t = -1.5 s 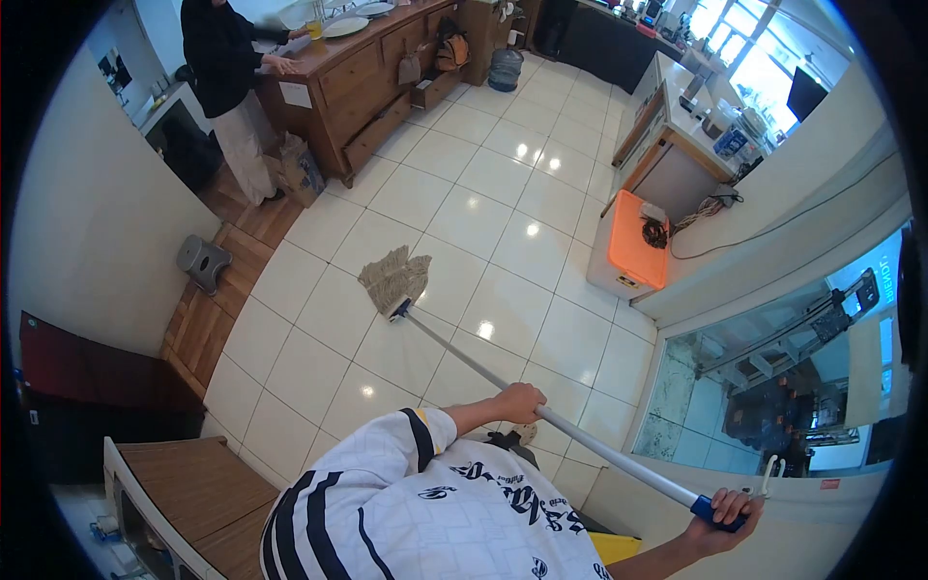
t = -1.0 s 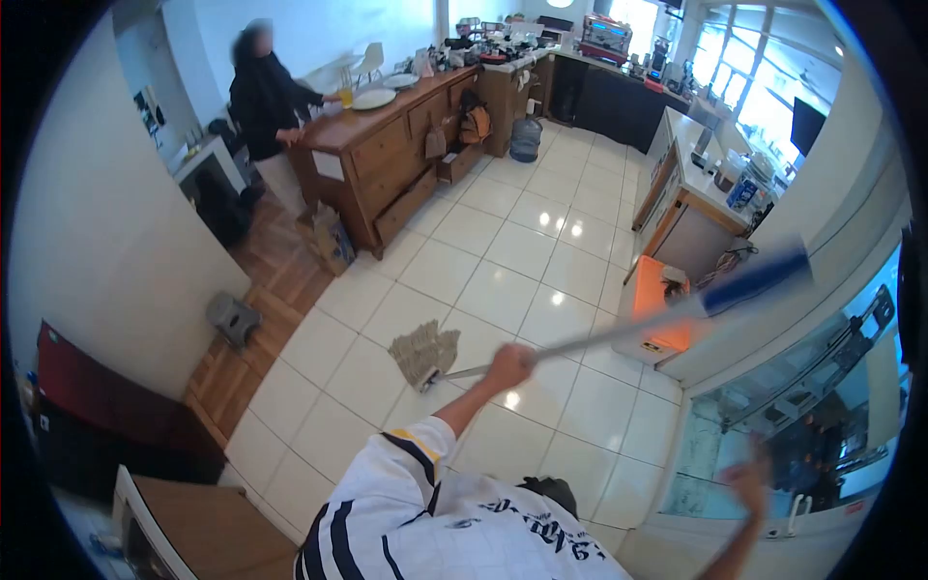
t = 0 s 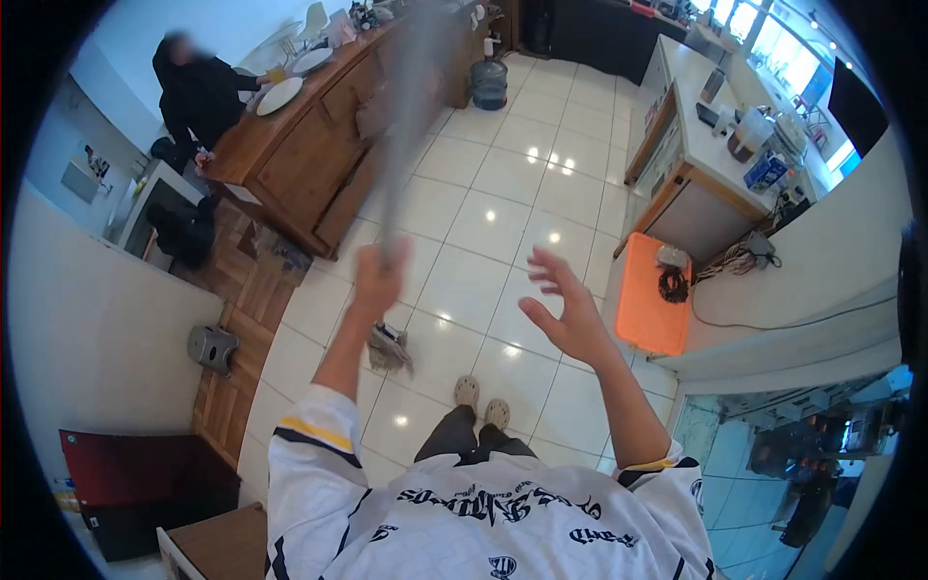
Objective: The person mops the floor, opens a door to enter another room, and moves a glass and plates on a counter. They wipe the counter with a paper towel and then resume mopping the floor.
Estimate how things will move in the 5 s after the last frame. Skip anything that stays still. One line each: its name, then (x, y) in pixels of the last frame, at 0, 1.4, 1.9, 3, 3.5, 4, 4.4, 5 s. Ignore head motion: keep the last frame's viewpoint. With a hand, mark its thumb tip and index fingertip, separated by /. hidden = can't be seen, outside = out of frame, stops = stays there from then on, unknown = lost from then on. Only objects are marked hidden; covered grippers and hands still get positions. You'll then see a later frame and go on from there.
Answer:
string mop with silver handle: (386, 254) (665, 279) (634, 283) stops
left hand: (404, 243)/(394, 265) (436, 351)/(432, 360) (375, 311)/(375, 319) (290, 118)/(293, 122) (279, 71)/(272, 73) (286, 69)/(283, 69) (275, 60)/(275, 59) (421, 10)/(425, 14)
right hand: (526, 301)/(540, 253) (709, 260)/(705, 270) (538, 212)/(542, 215) (314, 81)/(310, 78) (402, 83)/(408, 87) (410, 103)/(412, 110) (423, 114)/(424, 120) (506, 70)/(508, 75)

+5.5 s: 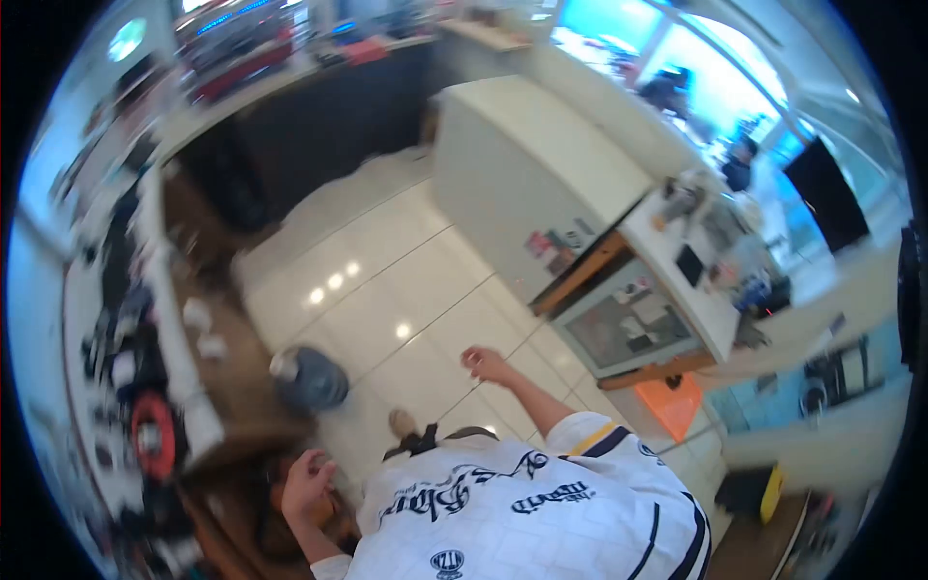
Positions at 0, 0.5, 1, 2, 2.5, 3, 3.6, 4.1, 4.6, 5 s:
white paper napkin: hidden hidden hidden (71, 233) (46, 186) (211, 105) (305, 161) (373, 229) (543, 380) (600, 438)
left hand: (334, 462)/(327, 450) (246, 253)/(244, 256) (169, 220)/(169, 226) (140, 192)/(146, 199) (149, 174)/(150, 186) (261, 113)/(242, 136) (331, 141)/(342, 166) (439, 222)/(422, 228) (587, 361)/(584, 370) (628, 434)/(630, 438)
right hand: (463, 362)/(464, 359) (393, 220)/(396, 223) (162, 142)/(160, 142) (72, 226)/(70, 226) (48, 176)/(45, 184) (199, 103)/(205, 112) (285, 166)/(295, 188) (314, 256)/(327, 263) (512, 415)/(512, 422) (820, 410)/(831, 397)

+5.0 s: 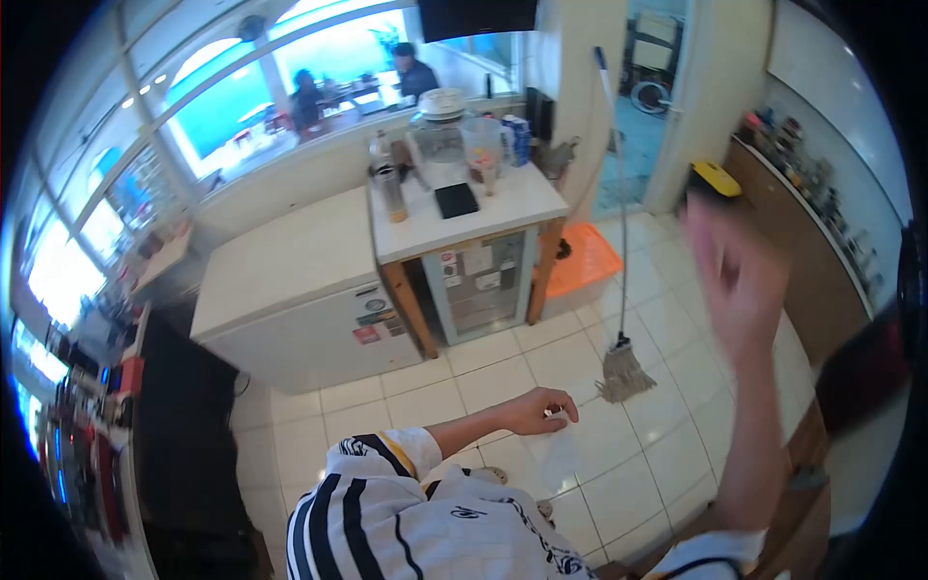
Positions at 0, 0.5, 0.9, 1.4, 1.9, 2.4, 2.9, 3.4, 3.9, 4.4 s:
white paper napkin: (551, 457) (506, 473) (515, 487) (604, 454) (641, 500) (699, 459) (715, 442) (717, 443) (732, 503) hidden
left hand: (565, 426)/(571, 422) (464, 475)/(464, 466) (525, 502)/(522, 494) outside unknown
right hand: (698, 247)/(696, 216) outside (540, 451)/(498, 454) (611, 453)/(603, 456) (651, 498)/(643, 500) (706, 458)/(700, 457) (723, 442)/(715, 439) (729, 444)/(721, 441) (735, 509)/(728, 508) unknown

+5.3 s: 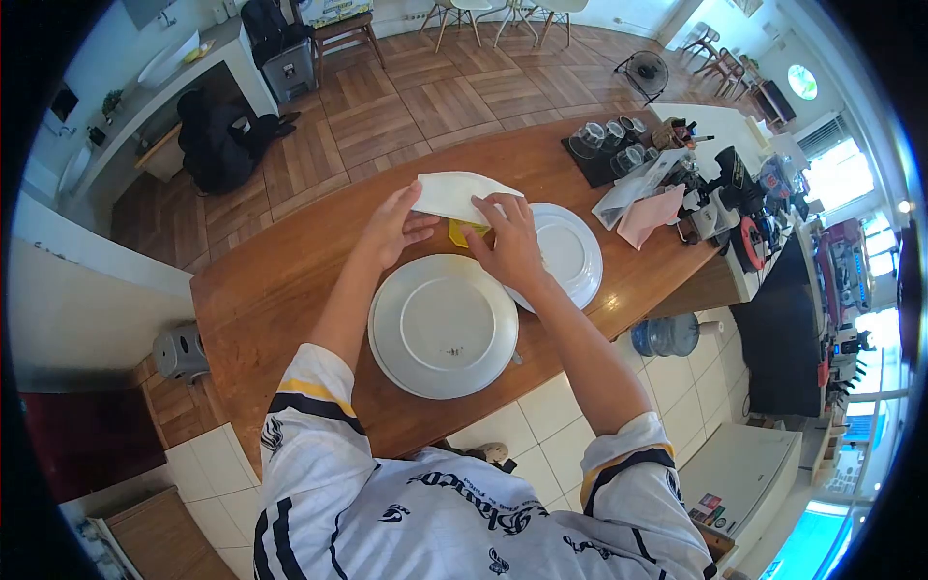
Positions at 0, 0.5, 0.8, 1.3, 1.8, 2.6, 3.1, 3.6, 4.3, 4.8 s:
white paper napkin: (464, 197) (463, 203) (476, 208) (474, 209) (487, 212) (487, 212) (487, 212) (487, 212) (492, 209) (471, 203)
left hand: (426, 200)/(417, 188) (434, 216)/(424, 189) (434, 221)/(436, 208) (408, 197)/(408, 188) (363, 218)/(360, 204) (414, 397)/(395, 383) (459, 330)/(443, 314) (515, 211)/(477, 176) (527, 208)/(500, 172) (518, 183)/(477, 154)
right hand: (475, 227)/(482, 199) (507, 228)/(512, 224) (504, 235)/(510, 230) (531, 234)/(537, 226) (634, 331)/(642, 328) (667, 223)/(674, 228) (662, 239)/(675, 240) (667, 282)/(678, 283) (657, 331)/(667, 331) (658, 330)/(665, 329)

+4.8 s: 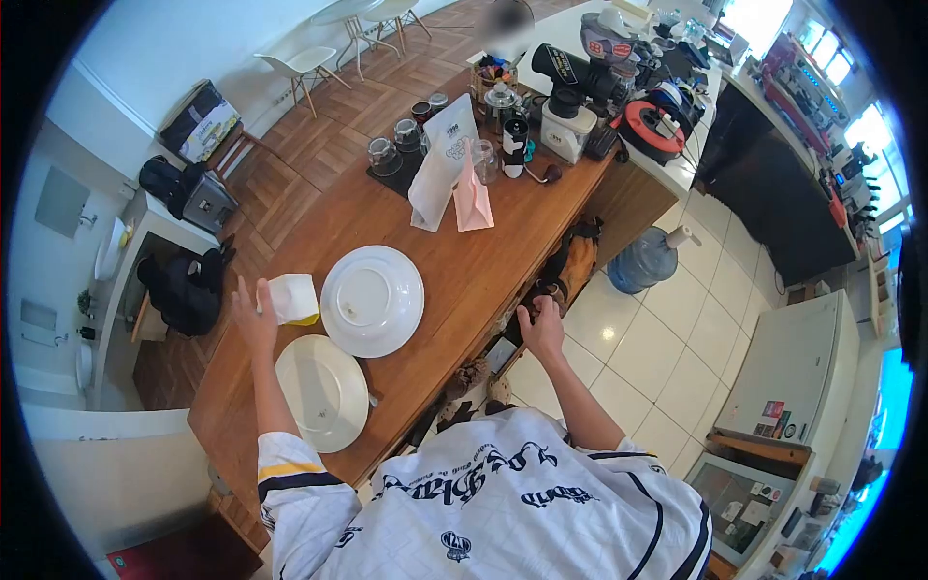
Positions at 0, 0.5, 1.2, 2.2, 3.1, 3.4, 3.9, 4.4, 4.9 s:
pink sign stand: (473, 199) (473, 199) (471, 209) (246, 286) stops
left hand: (264, 285)/(240, 278) (228, 420)/(218, 415) (256, 500)/(251, 497) (256, 525)/(252, 521) (357, 470)/(353, 452) (480, 523)/(486, 507) outside outside outside
right hand: (522, 309)/(538, 302) (499, 266)/(515, 256) (474, 220)/(486, 226) (238, 318)/(254, 310) (569, 480)/(570, 482) outside outside outside outside

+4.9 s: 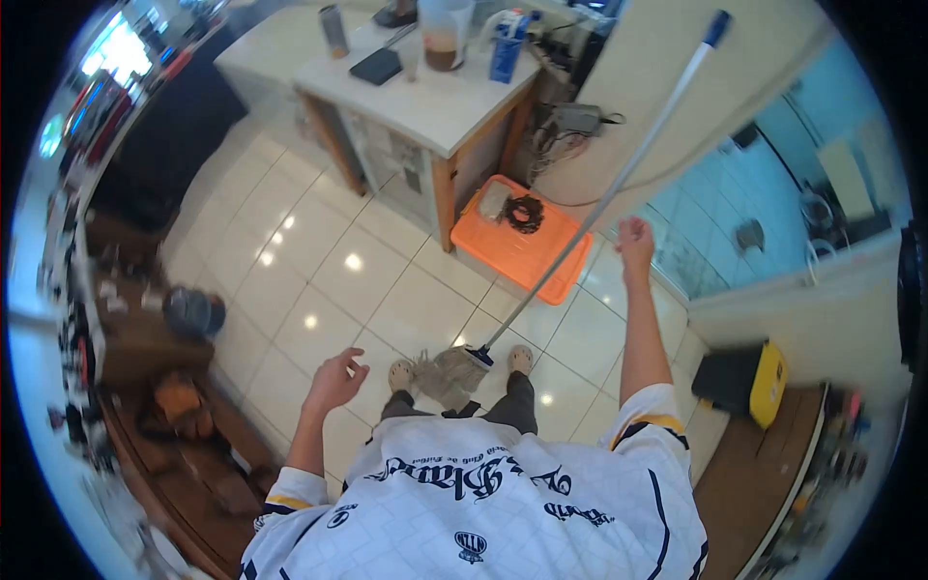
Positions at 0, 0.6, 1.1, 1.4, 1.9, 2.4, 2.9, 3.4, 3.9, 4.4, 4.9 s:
string mop with silver handle: (583, 232) (612, 301) (648, 466) (698, 399) (718, 338) (608, 309) (679, 329) (514, 432) (540, 432) (560, 400) (536, 531)
left hand: (366, 369)/(359, 354) (529, 430)/(507, 420) (658, 408)/(643, 400) (718, 368)/(703, 379) (700, 352)/(689, 348) (581, 314)/(569, 298) (743, 316)/(738, 316) (542, 396)/(534, 392) (596, 386)/(585, 388) (618, 359)/(611, 358) (545, 497)/(539, 503)
right hand: (622, 219)/(629, 217) (717, 181)/(716, 160) unknown

